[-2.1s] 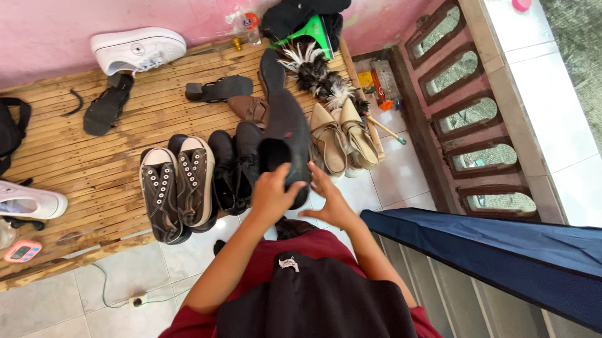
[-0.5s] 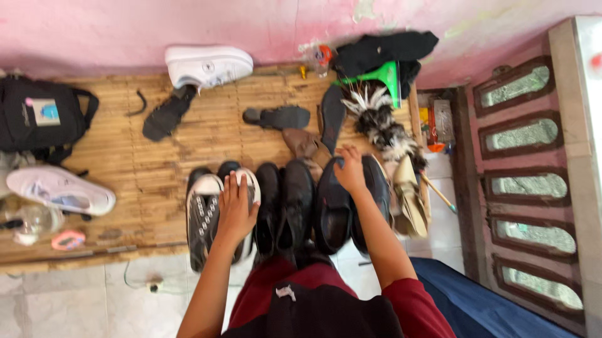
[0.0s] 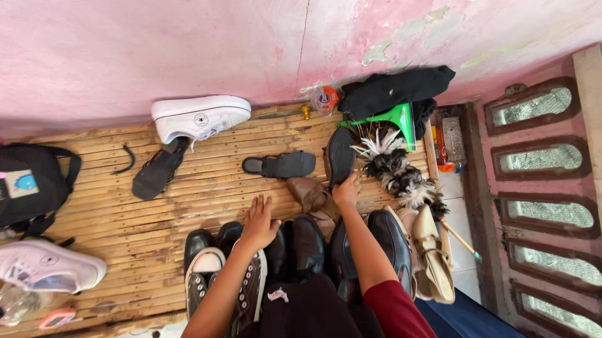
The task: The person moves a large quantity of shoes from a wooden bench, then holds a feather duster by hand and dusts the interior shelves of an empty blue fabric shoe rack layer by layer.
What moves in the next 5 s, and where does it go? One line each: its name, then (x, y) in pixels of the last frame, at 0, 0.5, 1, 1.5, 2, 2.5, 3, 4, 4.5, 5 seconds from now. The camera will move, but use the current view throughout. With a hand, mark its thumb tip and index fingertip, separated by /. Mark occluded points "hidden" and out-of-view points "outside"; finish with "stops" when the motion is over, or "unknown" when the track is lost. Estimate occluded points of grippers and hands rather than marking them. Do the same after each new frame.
brown pointed mule with bow: (340, 158) (290, 145) (220, 172) (216, 193) (259, 261) (311, 242) (309, 239) (305, 290) stops
brown pointed mule with bow: (310, 196) (310, 196) (293, 181) (295, 161) (312, 236) (353, 240) (347, 234) (350, 278) stops
left hand: (279, 220)/(268, 194) (281, 197)/(265, 176) (218, 178)/(217, 168) (196, 194)/(205, 182) (252, 229)/(245, 228) (294, 212)/(291, 215) (315, 241)/(292, 218) (208, 292)/(180, 277) (173, 287)/(145, 270) (164, 239)/(137, 225)
right hand: (336, 186)/(354, 172) (306, 173)/(308, 165) (309, 174)/(308, 159) (313, 165)/(312, 155) (321, 241)/(333, 222) (360, 254)/(371, 241) (353, 254)/(365, 234) (318, 271)/(325, 255) (227, 265)/(229, 247) (254, 209)/(257, 195)

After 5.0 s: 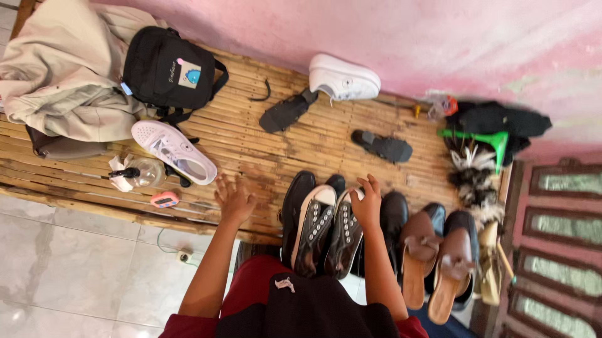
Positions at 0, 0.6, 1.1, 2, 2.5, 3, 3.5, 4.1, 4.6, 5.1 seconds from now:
white canvas sneaker: (174, 152) (200, 134) (354, 127) (375, 120) (375, 134) (363, 142) (267, 141) (264, 149) (260, 138) (260, 138)
white canvas sneaker: (344, 79) (344, 79) (344, 79) (344, 79) (334, 52) (281, 76) (232, 133) (238, 144) (232, 142) (232, 142)
left hand: (255, 193)/(236, 172) (227, 164)/(233, 157) (334, 183)/(336, 183) (285, 90)/(295, 81) (290, 73)/(294, 69) (248, 121)/(257, 108) (224, 175)/(228, 167) (238, 184)/(236, 170) (263, 146)/(262, 128) (294, 106)/(294, 86)
right hand: (353, 191)/(360, 179) (348, 179)/(355, 168) (324, 190)/(349, 152) (341, 174)/(368, 167) (342, 187)/(370, 179) (335, 199)/(363, 184) (262, 186)/(273, 167) (262, 189)/(262, 174) (349, 154)/(356, 145) (353, 131)/(358, 113)

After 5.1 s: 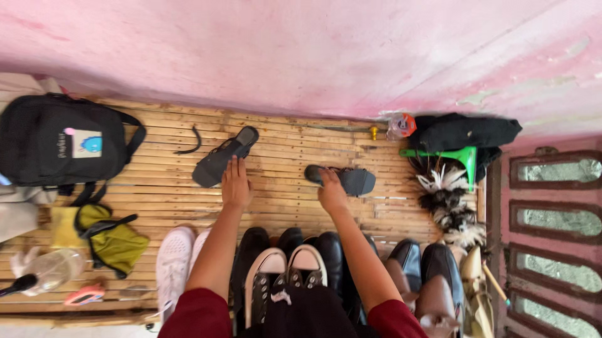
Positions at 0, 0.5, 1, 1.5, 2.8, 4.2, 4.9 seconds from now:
black strappy heeled sandal: (224, 158) (223, 165) (227, 179) (127, 233) outside stops
black strappy heeled sandal: (342, 179) (350, 182) (373, 197) (266, 280) (219, 277) (253, 283) (253, 283)
left hand: (247, 181)/(240, 159) (256, 150)/(256, 129) (227, 164)/(226, 141) (125, 243)/(111, 219) (223, 332)/(213, 310) (247, 326)/(236, 299) (393, 315)/(388, 284)
right hand: (320, 189)/(320, 169) (328, 189)/(323, 173) (387, 208)/(403, 186) (281, 280)/(303, 260) (242, 284)/(250, 262) (334, 311)/(350, 289) (500, 303)/(506, 295)

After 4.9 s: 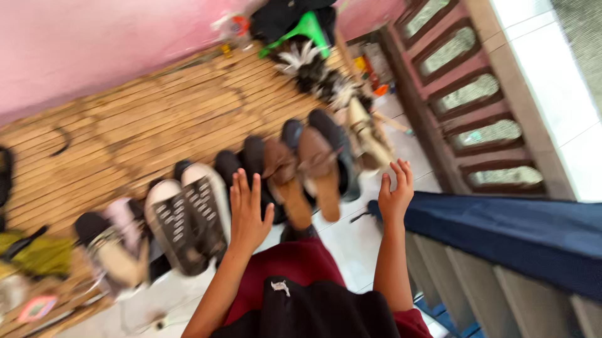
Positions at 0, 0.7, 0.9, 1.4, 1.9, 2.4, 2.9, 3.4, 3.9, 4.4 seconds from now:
feather duster with wooden handle: (327, 86) (320, 117) (326, 113) (322, 70) (312, 156) (443, 214) outside hidden hidden hidden
left hand: (270, 205)/(253, 175) (321, 185)/(315, 162) (327, 187)/(320, 164) (332, 184)/(321, 155) (328, 176)/(351, 163) (442, 243)/(496, 246) outside outside outside outside
right hand: (387, 174)/(391, 165) (381, 153)/(380, 143) (392, 147)/(385, 140) (415, 149)/(414, 137) (454, 254)/(475, 250) outside outside outside outside unknown

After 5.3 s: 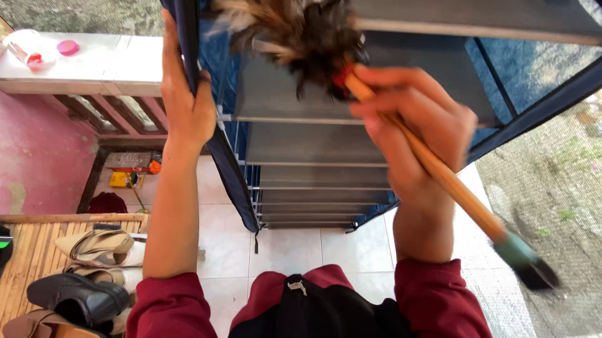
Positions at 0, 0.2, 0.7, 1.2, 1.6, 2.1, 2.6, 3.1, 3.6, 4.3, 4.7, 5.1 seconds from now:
feather duster with wooden handle: (310, 47) (391, 53) (431, 53) (585, 78) (399, 147) (465, 115) (468, 108) (313, 93) (352, 137) (425, 161) (327, 183) (345, 170)
left hand: (198, 81)/(167, 26) (194, 83)/(168, 25) (198, 80)/(165, 23) (224, 110)/(185, 60) (247, 141)/(211, 107) (286, 192)/(254, 165) (285, 196)/(257, 164) (281, 169)/(265, 133) (336, 162)/(353, 112) (406, 170)/(424, 146) (320, 207)/(331, 177) (315, 204)/(326, 169)
right hand: (378, 118)/(369, 112) (506, 135)/(470, 126) (482, 97)/(463, 91) (572, 134)/(557, 131) (543, 278)/(522, 275) (493, 212)/(482, 165) (467, 175)/(458, 162) (338, 157)/(324, 149) (404, 262)/(416, 242) outside (522, 327)/(486, 308) (454, 296)/(438, 288)

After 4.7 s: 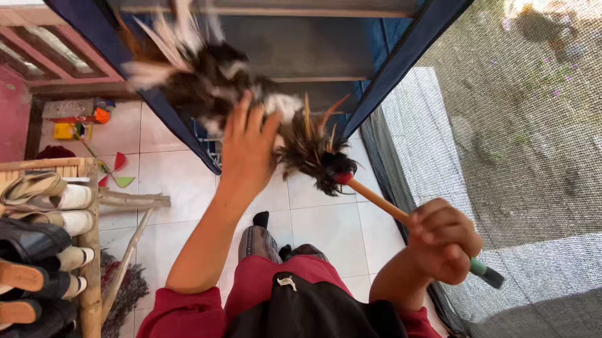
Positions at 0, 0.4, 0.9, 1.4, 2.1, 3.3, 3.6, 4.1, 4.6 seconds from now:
feather duster with wooden handle: (268, 117) (290, 103) (280, 58) (233, 85) (221, 114) (375, 57) (289, 84) (307, 150) (358, 121)
left hand: (271, 150)/(277, 113) (268, 148)/(274, 106) (227, 169)/(191, 133) (206, 189)/(162, 159) (222, 208)/(182, 176) (236, 213)/(203, 178) (249, 211)/(222, 174) (260, 216)/(236, 179) (244, 224)/(213, 189)
right hand: (460, 252)/(428, 238) (401, 229)/(384, 223) (287, 151)/(294, 123) (306, 169)/(302, 152) (307, 187)/(301, 181) (368, 139)/(366, 131) (339, 176)/(333, 173) (368, 211)/(363, 209) (368, 190)/(375, 177)

